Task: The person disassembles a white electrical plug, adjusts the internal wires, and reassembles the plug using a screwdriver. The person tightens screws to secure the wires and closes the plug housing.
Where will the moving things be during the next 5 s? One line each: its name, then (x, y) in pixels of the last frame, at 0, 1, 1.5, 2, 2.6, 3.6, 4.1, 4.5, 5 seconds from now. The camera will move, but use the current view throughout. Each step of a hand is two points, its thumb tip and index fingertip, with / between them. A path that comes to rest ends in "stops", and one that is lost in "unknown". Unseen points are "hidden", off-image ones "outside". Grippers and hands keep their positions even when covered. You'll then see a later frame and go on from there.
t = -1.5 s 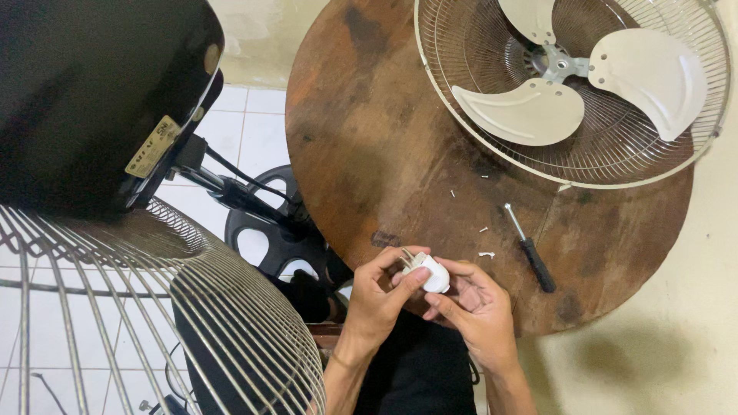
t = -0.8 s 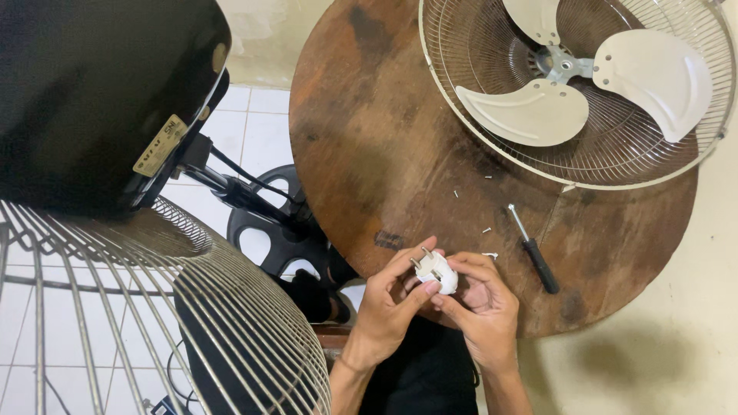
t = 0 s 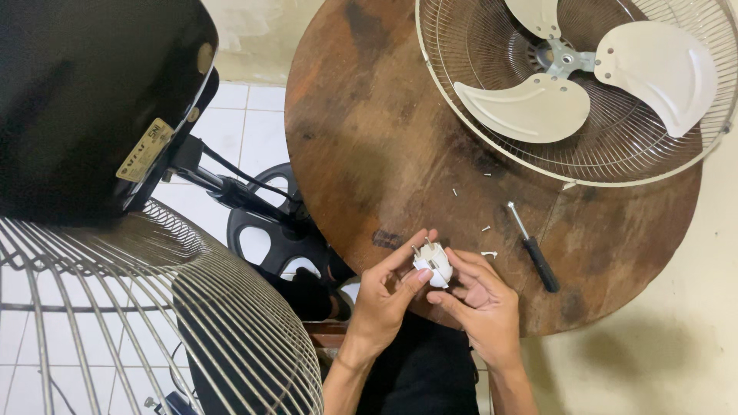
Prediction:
white two-pin plug body with black cord: (432, 262) (446, 260) (445, 264) (454, 263) (450, 275) (433, 283) stops
white plug cover half: (442, 267) (456, 265) (455, 271) (462, 270) (460, 280) (443, 284) stops
left hand: (427, 273)/(424, 233) (449, 287)/(434, 237) (450, 294)/(444, 244) (447, 292)/(437, 225) (443, 300)/(450, 245) (454, 306)/(427, 280) (427, 295)/(426, 272) (429, 289)/(433, 274) (422, 275)/(429, 266)
right hand: (435, 296)/(446, 253) (464, 274)/(462, 258) (461, 285)/(465, 264) (461, 285)/(468, 267) (458, 296)/(470, 281) (438, 299)/(454, 282) (437, 305)/(443, 269) (445, 302)/(440, 280) (433, 315)/(446, 272)

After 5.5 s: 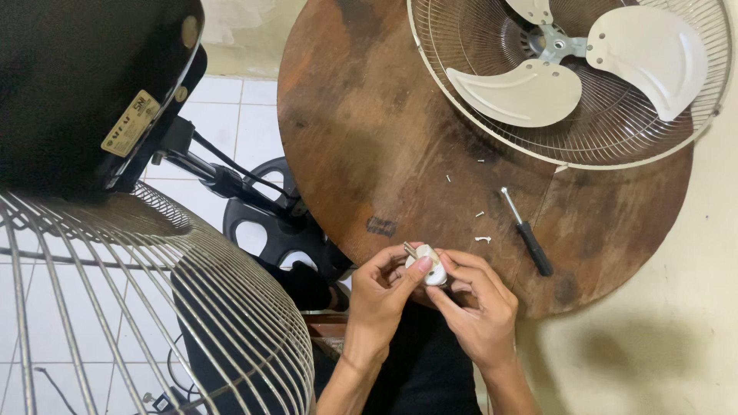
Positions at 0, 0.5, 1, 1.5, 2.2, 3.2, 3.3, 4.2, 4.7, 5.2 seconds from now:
white two-pin plug body with black cord: (426, 264) (425, 261) (426, 262) (428, 262) (428, 265) (431, 264) (432, 264) (433, 257) (436, 261) (435, 333)
white plug cover half: (432, 270) (428, 261) (430, 265) (430, 263) (429, 263) (441, 262) (443, 262) (442, 258) (444, 265) (445, 340)
left hand: (424, 263)/(425, 249) (415, 249)/(422, 245) (419, 256)/(423, 248) (418, 254)/(422, 244) (432, 281)/(439, 241) (431, 274)/(429, 236) (434, 276)/(433, 240) (441, 272)/(430, 233) (439, 280)/(431, 233) (438, 354)/(443, 301)
right hand: (431, 284)/(442, 259) (426, 283)/(437, 244) (424, 285)/(440, 242) (426, 280)/(436, 241) (438, 277)/(441, 248) (440, 286)/(447, 255) (441, 287)/(448, 256) (449, 267)/(446, 246) (449, 272)/(444, 248) (456, 338)/(445, 312)

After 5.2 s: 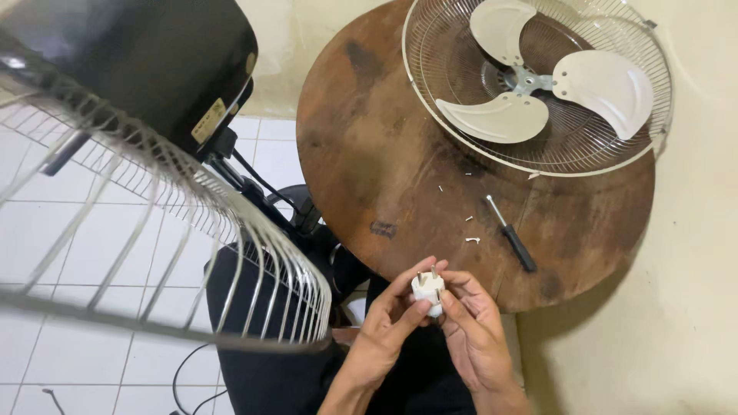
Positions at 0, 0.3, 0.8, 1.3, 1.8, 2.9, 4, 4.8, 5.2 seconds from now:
white two-pin plug body with black cord: (428, 290) (431, 341) (425, 340) (418, 341) (421, 347) (412, 354) (431, 370) (429, 382) (428, 388)
white plug cover half: (437, 296) (441, 343) (433, 336) (425, 337) (427, 342) (419, 349) (440, 370) (444, 381) (445, 387)
left hand: (430, 303)/(435, 263) (436, 362)/(438, 320) (420, 356)/(425, 325) (410, 344)/(429, 316) (408, 342)/(428, 326) (395, 363)/(420, 320) (410, 388)/(439, 339) (418, 409)/(431, 357) outside/(430, 364)
right hand: (448, 296)/(438, 275) (436, 366)/(435, 332) (438, 360)/(433, 337) (433, 353)/(434, 331) (422, 371)/(425, 327) (430, 400)/(435, 376) (438, 399)/(458, 364) (448, 411)/(460, 368) (452, 414)/(462, 374)

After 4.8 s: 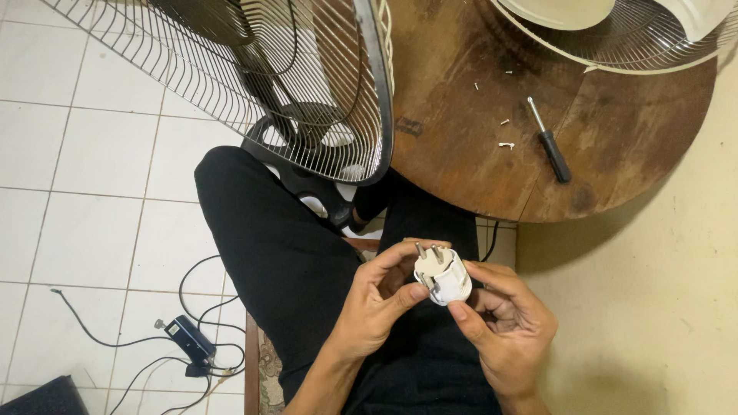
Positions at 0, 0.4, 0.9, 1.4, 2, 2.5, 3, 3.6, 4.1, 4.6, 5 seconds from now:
white two-pin plug body with black cord: (439, 274) (438, 278) (434, 280) (432, 281) (428, 276) (425, 272) (414, 255) (408, 243) (406, 243) (413, 247) (413, 250)
white plug cover half: (452, 282) (453, 287) (464, 274) (465, 274) (464, 271) (462, 267) (481, 225) (453, 153) (443, 159) stops
small white plastic cord clamp: (506, 145) (506, 145) (506, 145) (506, 145) (506, 145) (506, 145) (506, 145) (506, 145) (494, 146) (474, 212) (416, 259)
left hand: (430, 287)/(443, 250) (432, 295)/(442, 252) (429, 292)/(442, 255) (420, 289)/(441, 256) (411, 283)/(440, 251) (404, 276)/(436, 245) (397, 257)/(427, 230) (390, 244)/(418, 222) (390, 240)/(418, 222) (395, 245)/(422, 225) (398, 247)/(426, 227)
right hand: (456, 305)/(470, 266) (459, 309)/(471, 272) (473, 299)/(474, 265) (477, 298)/(472, 264) (484, 292)/(469, 264) (482, 286)/(464, 261) (513, 235)/(483, 229) (456, 175)/(471, 155) (498, 154)/(501, 148) (485, 229)/(485, 204) (434, 271)/(435, 254)

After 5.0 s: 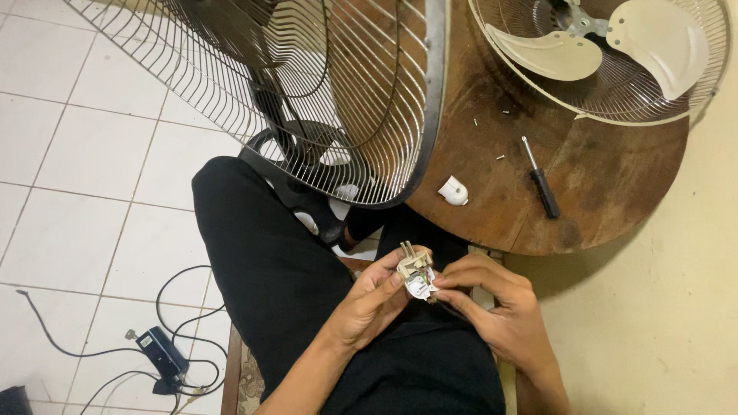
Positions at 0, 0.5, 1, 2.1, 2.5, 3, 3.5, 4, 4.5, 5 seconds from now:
white two-pin plug body with black cord: (416, 274) (415, 270) (411, 275) (409, 272) (409, 271) (412, 271) (410, 271) (413, 274) (424, 260) (462, 200)
small white plastic cord clamp: (434, 288) (429, 318) (450, 330) (445, 319) (443, 316) (427, 297) (420, 293) (419, 295) (431, 282) (470, 209)
left hand: (403, 271)/(429, 252) (398, 274)/(426, 246) (396, 277)/(427, 249) (399, 274)/(423, 250) (398, 274)/(422, 249) (400, 276)/(424, 248) (398, 278)/(422, 249) (401, 279)/(425, 251) (414, 263)/(434, 240) (452, 201)/(469, 188)
right hand: (438, 296)/(439, 280) (433, 324)/(428, 309) (445, 335)/(446, 295) (453, 315)/(442, 308) (451, 317)/(450, 305) (436, 300)/(439, 289) (432, 298)/(435, 286) (430, 294)/(433, 283) (441, 280)/(450, 272) (471, 229)/(474, 214)

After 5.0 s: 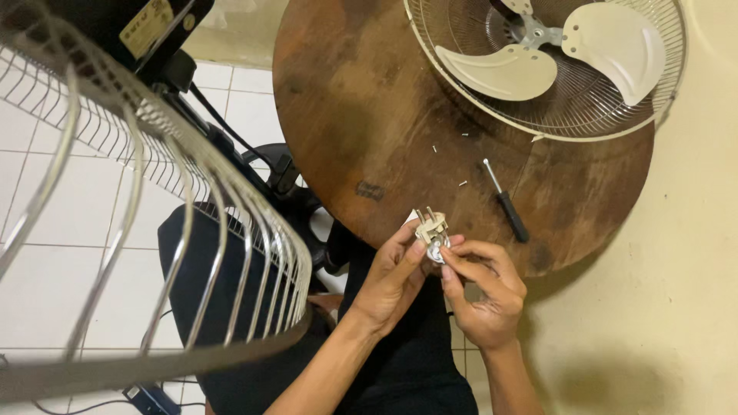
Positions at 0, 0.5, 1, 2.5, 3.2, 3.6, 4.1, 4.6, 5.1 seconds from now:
white two-pin plug body with black cord: (434, 235) (451, 221) (460, 218) (450, 200) (446, 201) (458, 210) (452, 215) (444, 203) (443, 199)
small white plastic cord clamp: (439, 256) (453, 246) (458, 241) hidden hidden hidden hidden hidden hidden
black-handled screwdriver: (505, 202) (505, 202) (505, 202) (505, 202) (518, 237) (494, 189) (473, 196) (486, 252) (479, 249)
left hand: (422, 242)/(441, 219) (445, 227)/(457, 205) (451, 220)/(467, 202) (444, 213)/(442, 181) (437, 202)/(437, 192) (447, 214)/(451, 186) (446, 222)/(444, 203) (435, 212)/(433, 191) (432, 209)/(432, 189)
right hand: (446, 266)/(447, 251) (462, 252)/(467, 238) (461, 240)/(461, 225) (468, 234)/(463, 218) (519, 251)/(518, 237) (463, 215)/(468, 189) (453, 218)/(455, 201) (488, 262)/(485, 243) (479, 258)/(477, 242)

